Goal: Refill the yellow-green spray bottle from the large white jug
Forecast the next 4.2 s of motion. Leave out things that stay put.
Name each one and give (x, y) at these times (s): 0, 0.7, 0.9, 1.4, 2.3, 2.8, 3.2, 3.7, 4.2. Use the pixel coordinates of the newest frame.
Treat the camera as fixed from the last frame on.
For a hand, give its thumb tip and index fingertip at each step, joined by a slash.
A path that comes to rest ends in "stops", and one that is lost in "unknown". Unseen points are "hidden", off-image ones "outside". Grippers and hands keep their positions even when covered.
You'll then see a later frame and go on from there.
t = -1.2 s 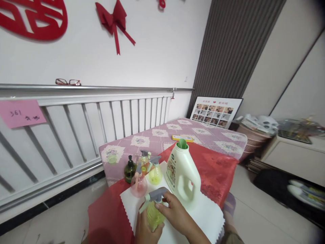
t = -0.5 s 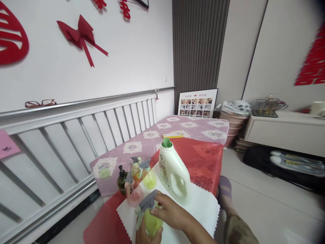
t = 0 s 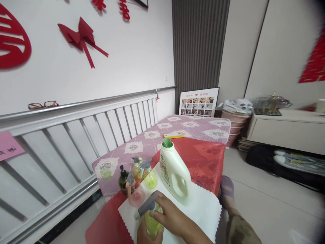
grey trigger spray head: (148, 204) (149, 202) (152, 198) stops
left hand: (156, 226)/(144, 210) (156, 224)/(145, 206) (156, 224)/(144, 207) (157, 226)/(146, 207) (150, 225)/(142, 206) (154, 208)/(152, 201) (153, 208)/(154, 199) (152, 206)/(150, 197) unknown
right hand: (153, 214)/(146, 207) (154, 212)/(149, 203) (154, 210)/(149, 203) (151, 210)/(149, 206) (149, 207)/(155, 204) (149, 208)/(158, 205) (154, 214)/(154, 205) (157, 209)/(150, 195) (155, 209)/(150, 201)

